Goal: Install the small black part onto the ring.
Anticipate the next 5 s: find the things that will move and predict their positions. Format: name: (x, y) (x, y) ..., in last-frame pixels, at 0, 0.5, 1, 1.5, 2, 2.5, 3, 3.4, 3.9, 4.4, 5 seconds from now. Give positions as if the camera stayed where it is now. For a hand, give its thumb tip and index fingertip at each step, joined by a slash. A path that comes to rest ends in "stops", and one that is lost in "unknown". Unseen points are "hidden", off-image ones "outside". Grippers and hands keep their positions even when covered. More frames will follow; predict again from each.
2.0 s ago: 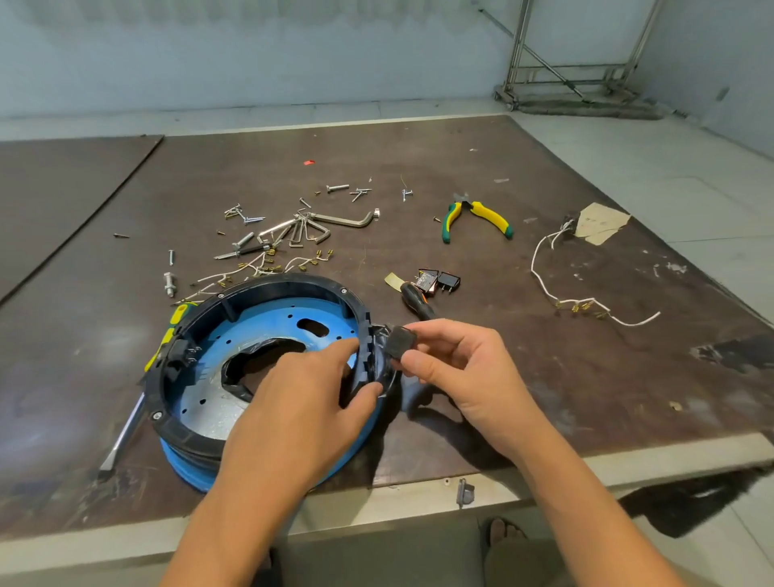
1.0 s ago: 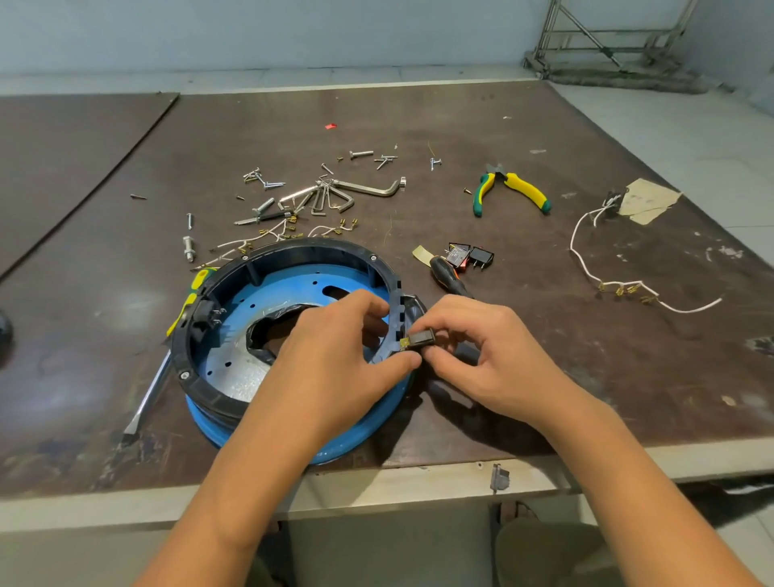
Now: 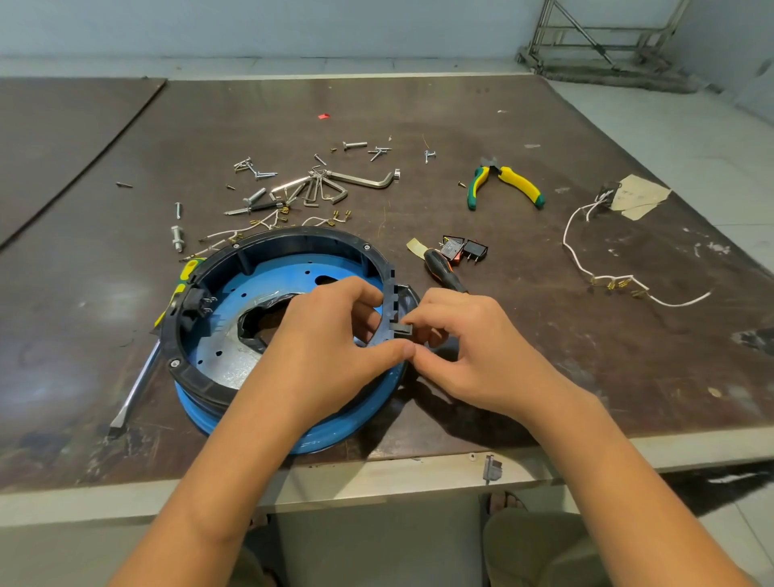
small black switch: (402, 329) (393, 331) (382, 327) stops
small black switch with red button: (475, 249) (475, 249) (480, 258) (484, 267) (480, 268) (457, 274) (417, 304) (408, 314) (404, 319) (400, 327) (397, 325)
left hand: (419, 343)/(393, 300) (420, 345)/(395, 299) (414, 330)/(384, 293) (414, 327)/(385, 286) (414, 330)/(387, 287) (415, 332)/(386, 290) (417, 336)/(392, 268) (417, 334)/(404, 276) (416, 337)/(402, 275) (421, 343)/(403, 268) (413, 339)/(388, 260)
right hand: (402, 344)/(396, 336) (399, 324)/(404, 319) (469, 280)/(452, 243) (480, 270)/(478, 255) (478, 287)/(479, 265) (447, 295)/(443, 276) (428, 319)/(410, 306) (415, 322)/(398, 313) (416, 314)/(396, 313) (402, 304)/(398, 303) (399, 309)/(393, 305)

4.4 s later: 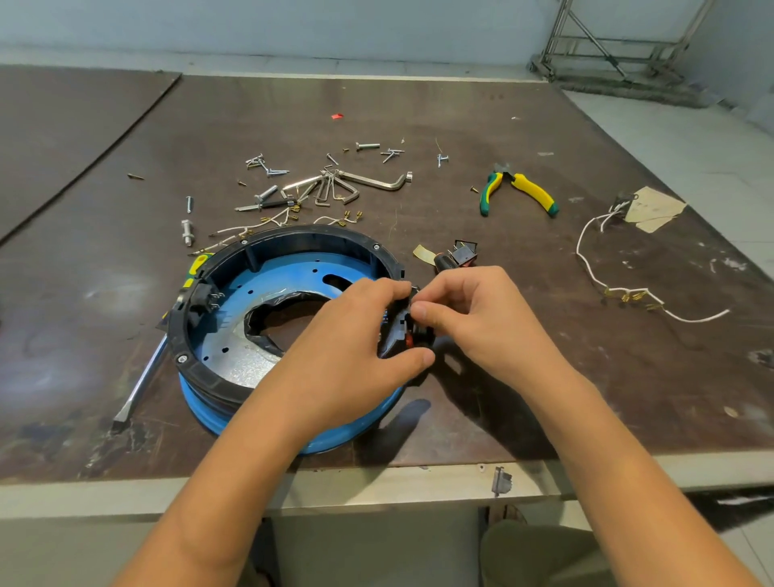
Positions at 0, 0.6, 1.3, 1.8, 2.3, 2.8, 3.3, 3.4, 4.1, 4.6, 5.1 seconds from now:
small black switch with red button: (412, 332) (408, 329) (409, 312) stops
small black switch: (463, 255) (463, 255) (469, 252) (472, 250) (439, 272) (430, 270) (420, 294) (420, 294) (412, 293) (407, 292) (404, 295)
left hand: (434, 349)/(417, 272) (425, 345)/(402, 263) (419, 334)/(399, 258) (421, 335)/(399, 260) (416, 332)/(400, 253) (416, 331)/(399, 260) (418, 329)/(410, 266) (416, 330)/(407, 266) (413, 328)/(400, 263) (416, 326)/(400, 260) (415, 328)/(401, 267)
right hand: (413, 308)/(410, 307) (411, 313)/(405, 309) (491, 285)/(456, 254) (488, 248)/(464, 240) (451, 262)/(429, 241) (444, 271)/(425, 267) (431, 288)/(417, 282) (430, 291)/(417, 282) (423, 295)/(415, 279) (419, 296)/(415, 285) (414, 296)/(405, 286)

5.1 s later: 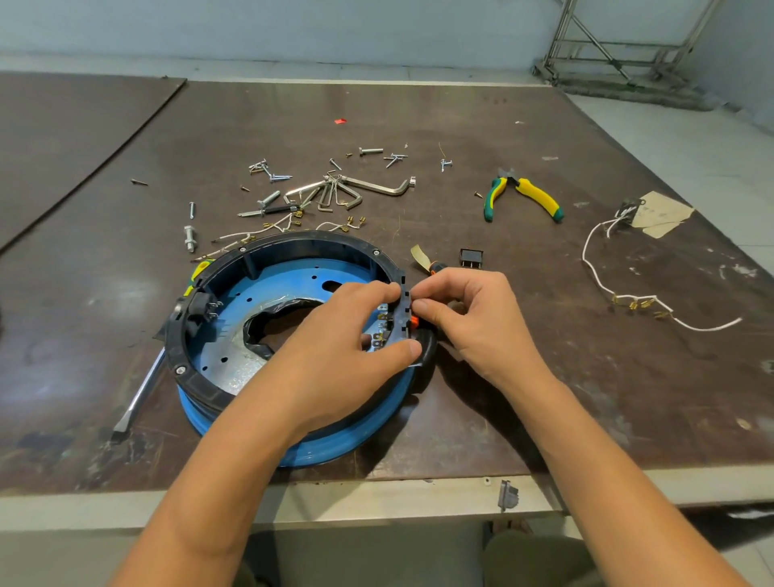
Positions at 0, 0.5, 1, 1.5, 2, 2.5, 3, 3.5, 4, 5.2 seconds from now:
round blue lid with black ring: (290, 340) (289, 341) (291, 339) (289, 339) (289, 338) (288, 340) (288, 340) (290, 338) (290, 339) (332, 334)
small black switch: (472, 257) (472, 257) (504, 273) (475, 262) (435, 276) (417, 287) (410, 288) (409, 289) (408, 290) (305, 251)
left hand: (419, 338)/(405, 274) (419, 340)/(402, 279) (421, 340)/(397, 266) (423, 338)/(395, 260) (420, 335)/(388, 255) (420, 335)/(403, 270) (419, 333)/(406, 271) (417, 333)/(401, 272) (417, 335)/(399, 274) (257, 298)/(281, 275)
right hand: (417, 304)/(409, 293) (483, 282)/(473, 251) (487, 274)/(485, 262) (476, 278)/(477, 258) (440, 289)/(442, 261) (425, 298)/(426, 276) (422, 293)/(416, 281) (421, 293)/(412, 284) (427, 293)/(409, 281) (392, 325)/(412, 279)

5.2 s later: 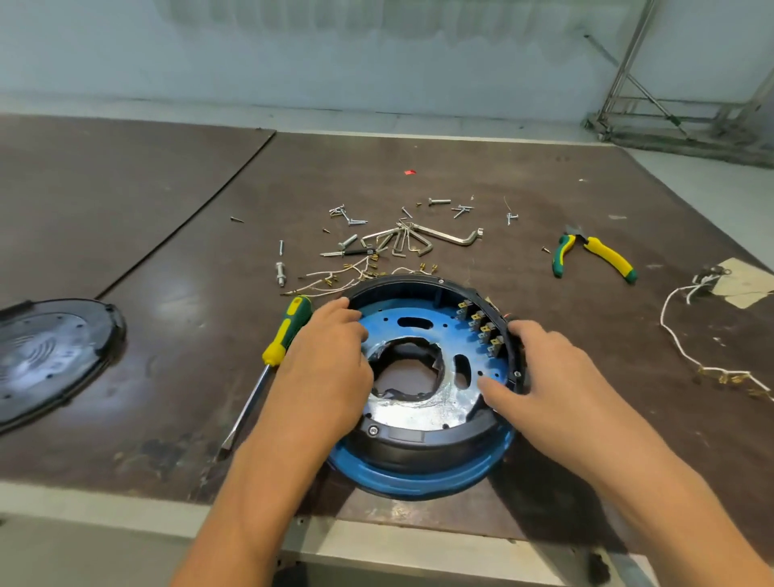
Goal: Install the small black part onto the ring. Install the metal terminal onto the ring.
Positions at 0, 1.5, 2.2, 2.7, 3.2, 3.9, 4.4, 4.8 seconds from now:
round blue lid with black ring: (417, 379) (415, 389) (410, 382) (414, 384) (412, 382) (411, 384) (425, 409) (428, 414)
short white wire with brass terminals: (411, 270) (411, 270) (411, 270) (391, 275) (409, 260) (405, 249) (419, 285) (440, 319)
black and orange screwdriver: hidden (550, 331) (503, 335) stops
left hand: (352, 338)/(370, 317) (429, 374)/(381, 412) (371, 312)/(377, 322) (355, 332)/(370, 298) (357, 333)/(373, 308) (370, 330)/(372, 301) (365, 344)/(374, 299) (425, 337)/(414, 318)
right hand: (478, 377)/(496, 333) (531, 335)/(518, 317) (433, 263)/(410, 267) (383, 282)/(387, 276) (411, 251)/(411, 256) (391, 232)/(391, 236) (418, 266)/(417, 262) (457, 308)/(465, 305)

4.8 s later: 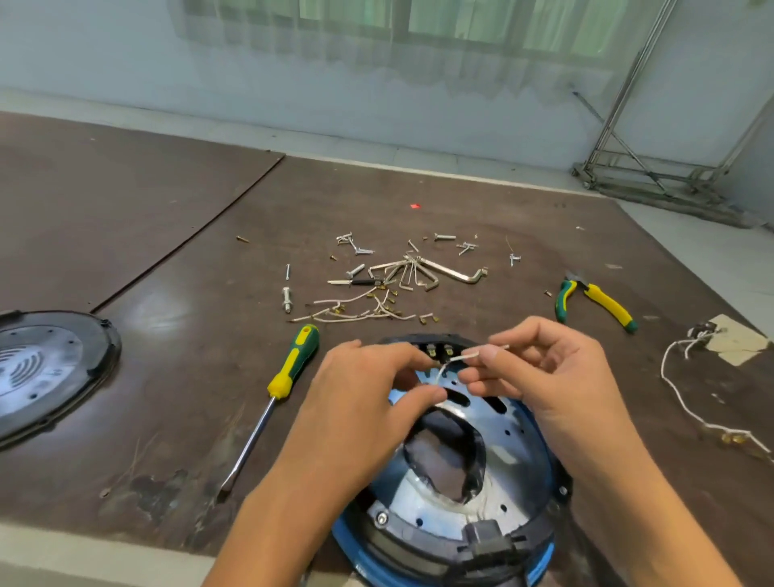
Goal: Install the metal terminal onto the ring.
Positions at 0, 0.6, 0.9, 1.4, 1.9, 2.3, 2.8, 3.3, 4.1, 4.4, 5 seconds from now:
short white wire with brass terminals: (457, 359) (462, 355) (446, 363) (412, 394) (405, 404) (402, 385) (410, 357) (408, 373) (409, 366) (408, 363) (414, 362)
left hand: (451, 382)/(438, 360) (424, 354)/(427, 335) (421, 339)/(431, 337) (441, 367)/(432, 313) (432, 380)/(425, 308) (425, 380)/(426, 307) (406, 364)/(402, 343) (402, 370)/(400, 340) (398, 366)/(400, 315) (403, 363)/(404, 314) (411, 363)/(410, 308)
right hand: (481, 352)/(490, 350) (475, 373)/(482, 373) (459, 395)/(462, 396) (450, 379)/(441, 353) (430, 378)/(424, 366) (435, 369)/(428, 365) (434, 367)/(424, 345) (411, 379)/(406, 356) (425, 358)/(414, 350) (423, 371)/(415, 323) (427, 372)/(418, 350)

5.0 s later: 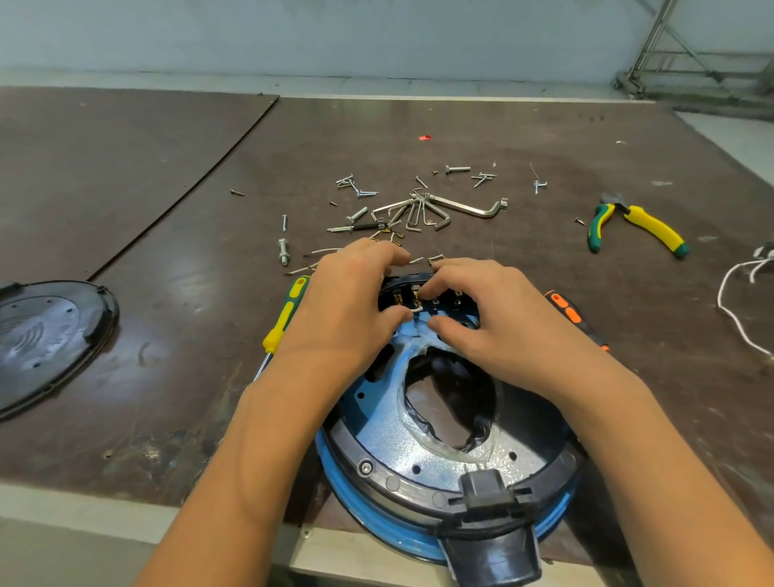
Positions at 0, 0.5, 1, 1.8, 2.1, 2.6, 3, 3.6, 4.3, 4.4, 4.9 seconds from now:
round blue lid with black ring: (449, 407) (448, 407) (448, 407) (450, 407) (449, 406) (455, 433) (459, 447) (459, 447) (458, 446) (458, 446) (449, 434)
short white wire with brass terminals: (415, 309) (415, 310) (414, 310) (417, 307) (419, 308) (436, 324) (437, 332) (432, 333) (432, 332) (427, 329) (419, 319)
left hand: (411, 311)/(406, 247) (410, 312)/(406, 252) (412, 317)/(408, 254) (420, 315)/(417, 240) (422, 314)/(419, 242) (442, 340)/(431, 242) (443, 348)/(431, 256) (433, 342)/(431, 264) (437, 341)/(434, 269) (446, 343)/(440, 276) (433, 318)/(428, 281)
right hand: (429, 319)/(417, 296) (428, 312)/(415, 289) (427, 313)/(420, 314) (427, 317)/(414, 267) (429, 313)/(416, 268) (429, 335)/(425, 280) (431, 346)/(428, 293) (430, 335)/(426, 295) (431, 329)/(429, 284) (437, 307)/(436, 268) (447, 239)/(429, 227)

